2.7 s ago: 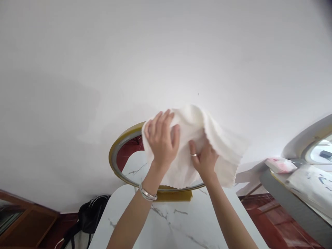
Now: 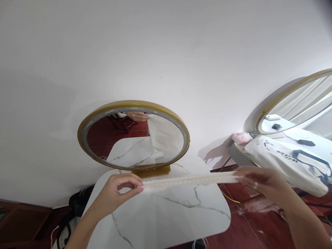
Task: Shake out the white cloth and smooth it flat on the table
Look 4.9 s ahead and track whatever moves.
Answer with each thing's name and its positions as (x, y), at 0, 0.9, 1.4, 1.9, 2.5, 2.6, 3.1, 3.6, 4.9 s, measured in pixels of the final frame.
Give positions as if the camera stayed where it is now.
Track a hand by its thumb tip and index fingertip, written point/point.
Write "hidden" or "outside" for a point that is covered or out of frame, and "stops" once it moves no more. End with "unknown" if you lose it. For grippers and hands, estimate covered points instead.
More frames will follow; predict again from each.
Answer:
white cloth with scalloped edges: (189, 181) (192, 201) (190, 195) (190, 186) (193, 190) (193, 183) (194, 191) (192, 178) (181, 204)
left hand: (143, 188)/(142, 191) (177, 187)/(178, 178) (177, 171)/(171, 166) (182, 170)/(182, 163) (189, 186)/(183, 173) (189, 181)/(185, 169) (188, 200)/(188, 186) (187, 187)/(185, 175) unknown
right hand: (240, 179)/(235, 177) (196, 182)/(194, 174) (185, 173)/(185, 164) (187, 164)/(187, 156) (194, 177)/(192, 165) (192, 170)/(190, 160) (204, 194)/(203, 181) (199, 178)/(198, 167) (189, 220)/(187, 202)

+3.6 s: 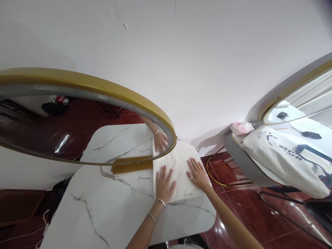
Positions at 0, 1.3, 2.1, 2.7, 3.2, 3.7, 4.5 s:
white cloth with scalloped edges: (179, 173) (165, 200) (142, 204) (141, 204) (112, 214) (102, 214) (102, 195)
right hand: (188, 172)/(188, 161) (172, 215)/(171, 199) (153, 188)/(150, 177) (149, 191)/(145, 181) (123, 197)/(118, 186) (111, 196)/(109, 185) (109, 170)/(106, 162)

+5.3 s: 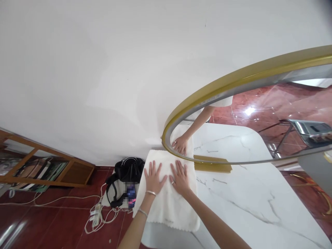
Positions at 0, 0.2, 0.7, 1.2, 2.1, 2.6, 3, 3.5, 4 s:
white cloth with scalloped edges: (167, 190) (163, 191) (164, 209) (192, 205) (211, 204) (181, 197) (213, 198) (221, 195) (236, 200)
left hand: (164, 175)/(160, 163) (154, 181)/(149, 170) (152, 219)/(147, 208) (179, 210)/(179, 198) (194, 209)/(194, 196) (168, 209)/(168, 197) (195, 192)/(193, 186) (196, 174)/(198, 172) (250, 193)/(252, 195)
right hand: (170, 175)/(171, 164) (162, 180)/(162, 166) (165, 240)/(160, 210) (195, 233)/(192, 207) (215, 236)/(210, 207) (187, 231)/(181, 206) (219, 231)/(214, 208) unknown

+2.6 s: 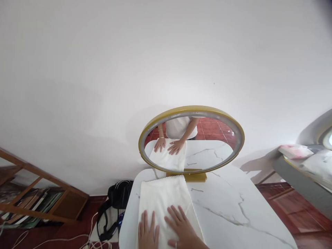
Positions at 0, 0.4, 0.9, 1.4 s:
white cloth with scalloped edges: (166, 211) (195, 209) (200, 204) (199, 199)
left hand: (155, 226)/(154, 212) (179, 205)/(178, 200) (177, 186)/(180, 184) (192, 184)/(199, 188)
right hand: (170, 246)/(164, 218) (201, 245)/(195, 219) unknown

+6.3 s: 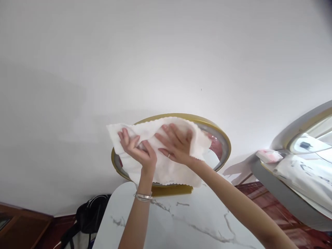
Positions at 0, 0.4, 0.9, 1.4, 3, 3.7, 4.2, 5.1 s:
white cloth with scalloped edges: (161, 149) (196, 146) (196, 183) (172, 189) (210, 187) (205, 239) outside outside
left hand: (145, 141)/(139, 135) (212, 130)/(218, 124) (201, 177)/(213, 179) (162, 177)/(164, 172) (198, 192)/(199, 192) (193, 236)/(196, 237) (186, 244)/(186, 245) (182, 246)/(180, 247)
right hand: (161, 147)/(162, 132) (206, 145)/(221, 132) (202, 182)/(202, 174) (168, 187)/(168, 181) (221, 193)/(218, 191) (236, 235)/(221, 225) (242, 240)/(232, 232) (252, 238)/(244, 231)

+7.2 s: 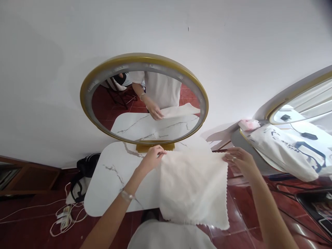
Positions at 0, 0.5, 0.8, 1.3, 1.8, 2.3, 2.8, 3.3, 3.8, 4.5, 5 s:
white cloth with scalloped edges: (194, 187) (188, 177) (190, 176) (187, 164) (189, 163) (194, 158) (195, 160) (193, 156) (198, 168) (189, 172) (190, 173)
left hand: (163, 153)/(168, 156) (175, 167)/(175, 158) (177, 159)/(174, 148) (181, 146)/(175, 142) (179, 147)/(175, 142) (192, 147)/(191, 139) (190, 172)/(189, 159) (191, 168)/(189, 156) (195, 185)/(193, 170) (185, 189)/(184, 175) (180, 157)/(175, 147)
right hand: (225, 153)/(227, 151) (191, 166)/(192, 158) (189, 162)/(191, 154) (184, 144)/(186, 139) (188, 150)/(189, 143) (199, 154)/(201, 145) (201, 162)/(204, 153) (198, 148)/(202, 141) (206, 168)/(211, 159) (197, 172)/(201, 162) (195, 179)/(194, 168)

